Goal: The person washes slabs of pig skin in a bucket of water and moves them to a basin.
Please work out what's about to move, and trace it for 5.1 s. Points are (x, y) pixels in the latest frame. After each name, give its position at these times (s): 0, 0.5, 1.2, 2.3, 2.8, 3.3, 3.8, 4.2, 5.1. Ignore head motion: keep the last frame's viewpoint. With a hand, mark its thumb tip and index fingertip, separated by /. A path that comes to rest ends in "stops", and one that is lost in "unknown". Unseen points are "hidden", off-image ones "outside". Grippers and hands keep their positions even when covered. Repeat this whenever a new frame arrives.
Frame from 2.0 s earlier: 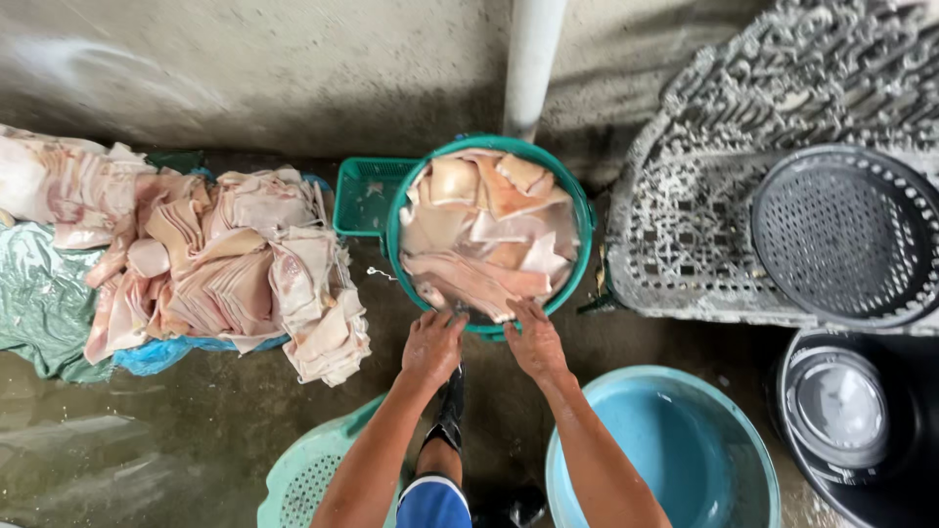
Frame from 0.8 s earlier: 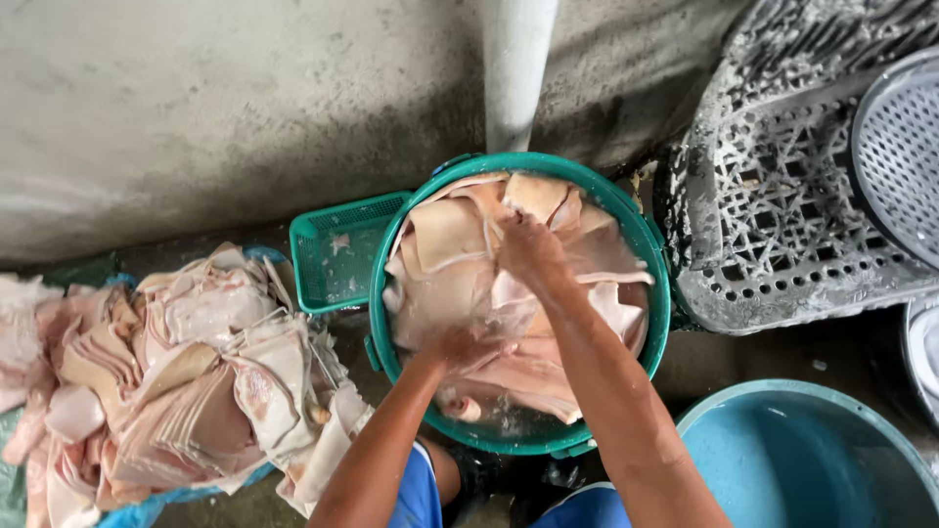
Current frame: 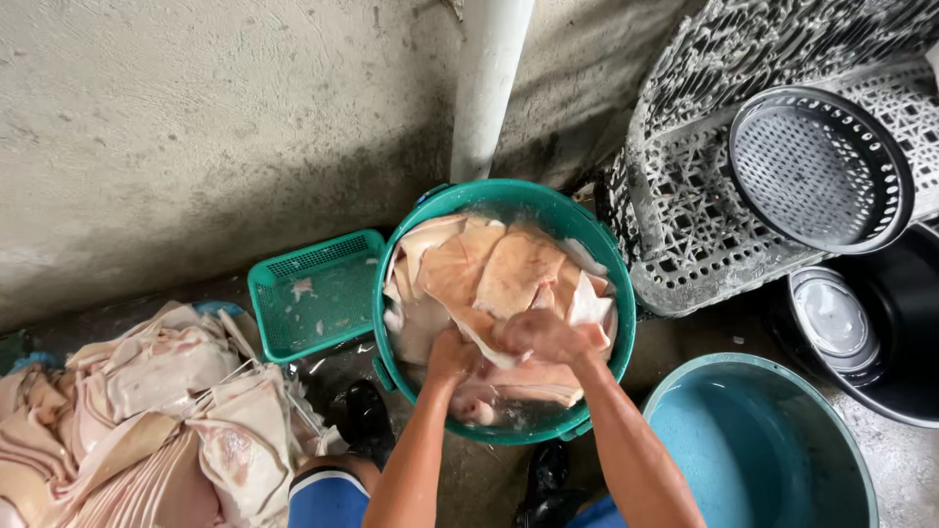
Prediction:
large tan pig skin slab: (467, 286) (489, 295) (488, 281) (493, 276) (503, 266) (492, 273) (491, 261) (488, 267) (484, 266)
left hand: (479, 336)/(471, 318) (465, 320)/(458, 319) (484, 321)/(458, 293) (479, 342)/(475, 307) (468, 309)/(454, 294) (465, 323)/(456, 330) (443, 309)/(443, 287) (460, 323)/(455, 329) (467, 316)/(434, 319)
right hand: (496, 346)/(492, 343) (519, 269)/(521, 247) (503, 262)/(518, 249) (468, 309)/(468, 267) (482, 307)/(492, 281) (481, 312)/(485, 281) (496, 319)/(497, 277) (491, 311)/(507, 266) (636, 263)/(647, 274)

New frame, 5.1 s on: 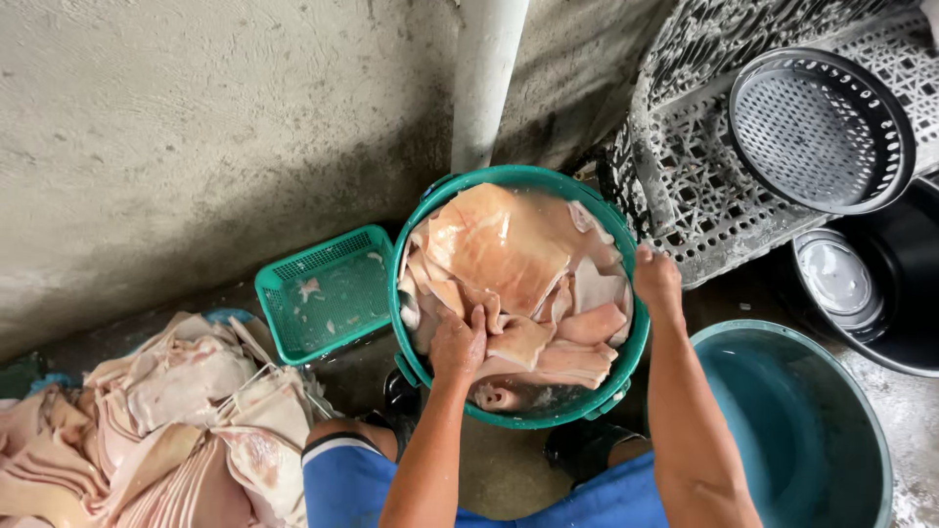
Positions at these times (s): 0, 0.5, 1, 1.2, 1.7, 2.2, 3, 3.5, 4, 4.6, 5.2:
green plastic bucket: (519, 296) (515, 298) (532, 320) (538, 328) stops
large tan pig skin slab: (496, 257) (497, 256) (522, 272) (534, 280) (518, 272) (530, 295) (528, 289) (527, 288) (523, 291) (549, 300) (531, 288)
left hand: (480, 308)/(446, 313) (475, 319)/(460, 325) (470, 329)/(457, 327) (476, 331)/(454, 309) (514, 310)/(470, 290) (516, 331)/(506, 327) (438, 304)/(471, 293) (478, 312)/(448, 295) (506, 325)/(491, 315) (505, 328)/(499, 325) (658, 286)/(652, 251)
right hand: (643, 242)/(655, 252) (628, 272)/(642, 284) (636, 363)/(641, 371) (635, 383)/(651, 397) (552, 250)/(586, 236) (555, 265)/(571, 249) (516, 321)/(519, 281) (506, 311)/(504, 279) (543, 267)/(549, 258) (500, 282)/(552, 247) (638, 260)/(627, 221)

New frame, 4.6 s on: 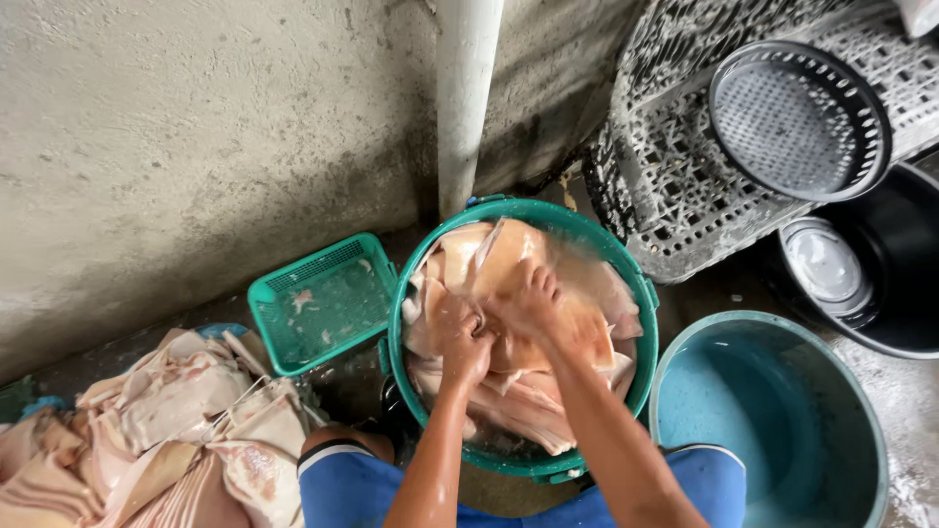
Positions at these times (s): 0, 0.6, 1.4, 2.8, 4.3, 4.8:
large tan pig skin slab: (536, 301) (514, 290) (520, 323) (530, 323) (500, 304) (387, 312)
left hand: (492, 330)/(486, 327) (638, 284)/(632, 248) (435, 316)/(438, 310) (491, 298)/(481, 278) (451, 274)/(427, 244) (359, 296)/(313, 278)
right hand: (485, 284)/(537, 247) (619, 258)/(607, 219) (473, 327)/(465, 303) (542, 301)/(567, 256) (553, 278)/(564, 259) (427, 345)/(445, 287)

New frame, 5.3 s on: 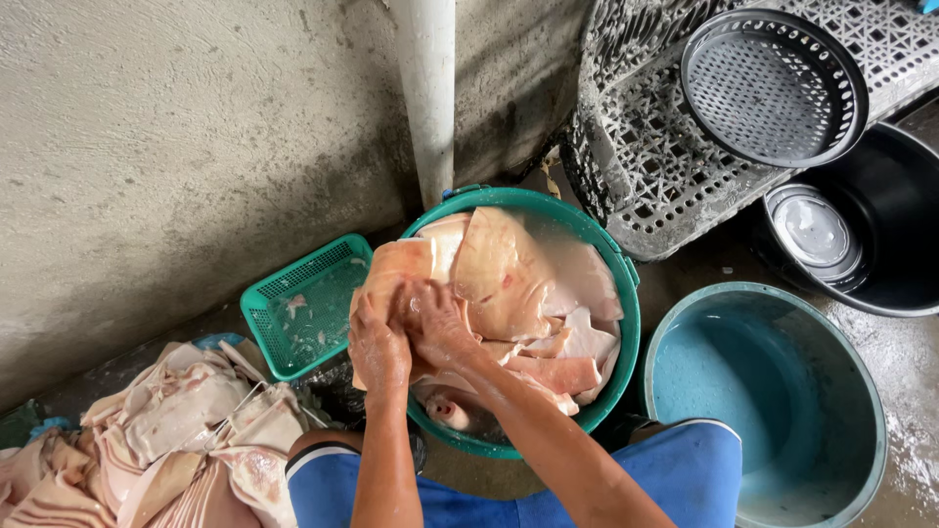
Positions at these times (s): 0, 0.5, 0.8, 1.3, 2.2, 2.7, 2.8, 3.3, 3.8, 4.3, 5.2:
large tan pig skin slab: (396, 301) (405, 330) (425, 333) (417, 336) stops
pig skin slab with red mark: (502, 274) (502, 274) (509, 260) (524, 267) (506, 273) (514, 282) (514, 279) (523, 296) (527, 244) (512, 269) (518, 277)
left hand: (398, 314)/(367, 292) (457, 351)/(446, 332) (463, 338)/(453, 328) (468, 287)/(489, 285) (481, 297)/(479, 305) (488, 293)/(477, 286) (487, 298)/(474, 298) (490, 289)/(486, 285) (500, 300)/(519, 269) (470, 298)/(456, 295) (472, 292)/(467, 290)
right hand: (399, 322)/(417, 274) (478, 332)/(482, 305) (502, 321)/(502, 284) (560, 278)/(557, 255) (519, 277)/(522, 260) (490, 271)/(488, 242) (482, 284)/(474, 255) (519, 268)/(519, 244) (563, 274)/(561, 255) (466, 293)/(475, 254) (499, 286)/(509, 258)

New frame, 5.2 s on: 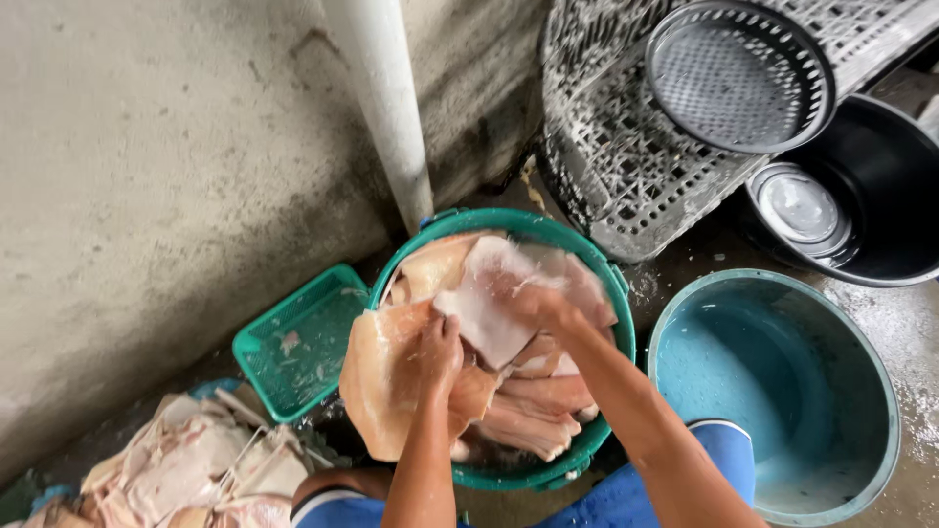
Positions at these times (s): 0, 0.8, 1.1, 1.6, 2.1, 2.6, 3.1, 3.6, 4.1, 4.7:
pig skin slab with red mark: (494, 301) (494, 297) (519, 281) (486, 304) (496, 305) (367, 370) (375, 377) (385, 374) stops
pig skin slab with narrow tail: hidden hidden hidden hidden hidden (538, 292) (538, 292) (530, 290) (535, 290) (540, 265)
left hand: (453, 321)/(449, 317) (470, 295)/(489, 289) (466, 286)/(493, 276) (469, 323)/(451, 319) (464, 308)/(455, 304) (319, 368)/(315, 366) (340, 390)/(327, 386) (488, 320)/(479, 300) (486, 302)/(472, 282) (467, 290)/(442, 280)
right hand: (479, 310)/(486, 279) (504, 323)/(507, 289) (534, 271)/(522, 250) (500, 316)/(500, 297) (511, 285)/(519, 277) (434, 297)/(449, 291) (429, 331)/(441, 319) (499, 332)/(510, 303) (500, 316)/(502, 304) (564, 247)/(549, 240)

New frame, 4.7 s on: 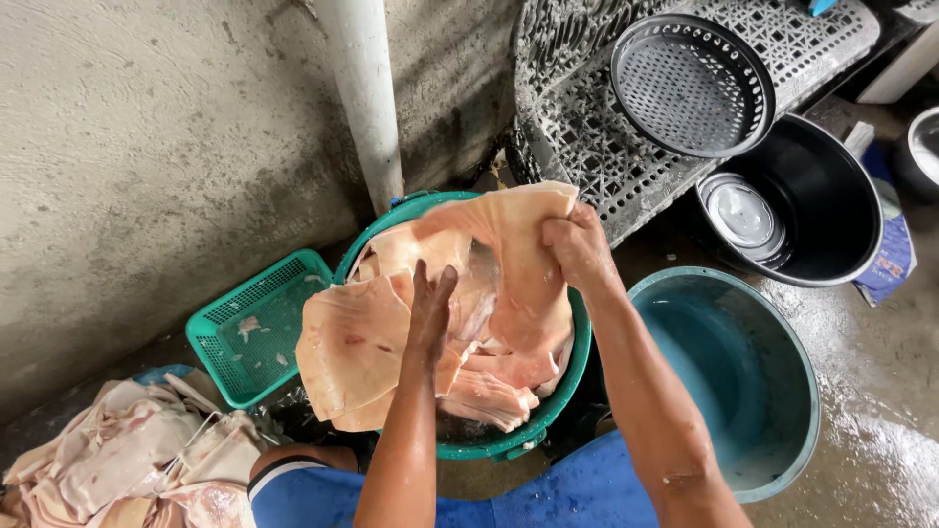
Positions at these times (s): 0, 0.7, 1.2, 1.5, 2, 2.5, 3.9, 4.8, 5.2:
pig skin slab with narrow tail: (521, 249) (466, 270) (471, 281) (477, 273) (468, 278) (468, 266) (475, 296) (430, 249) (340, 303)
left hand: (449, 270)/(424, 261) (468, 314)/(443, 301) (469, 321)/(466, 314) (474, 311)/(467, 307) (469, 321)/(470, 300) (473, 290)/(476, 278) (427, 293)/(452, 294) (395, 220)/(419, 231) (262, 325)/(267, 328)
right hand: (546, 232)/(531, 224) (486, 311)/(485, 282) (463, 266)/(465, 243) (458, 276)/(454, 247) (475, 307)/(471, 281) (490, 256)/(487, 247) (463, 288)/(473, 247) (463, 269)/(466, 231) (384, 282)/(385, 274)

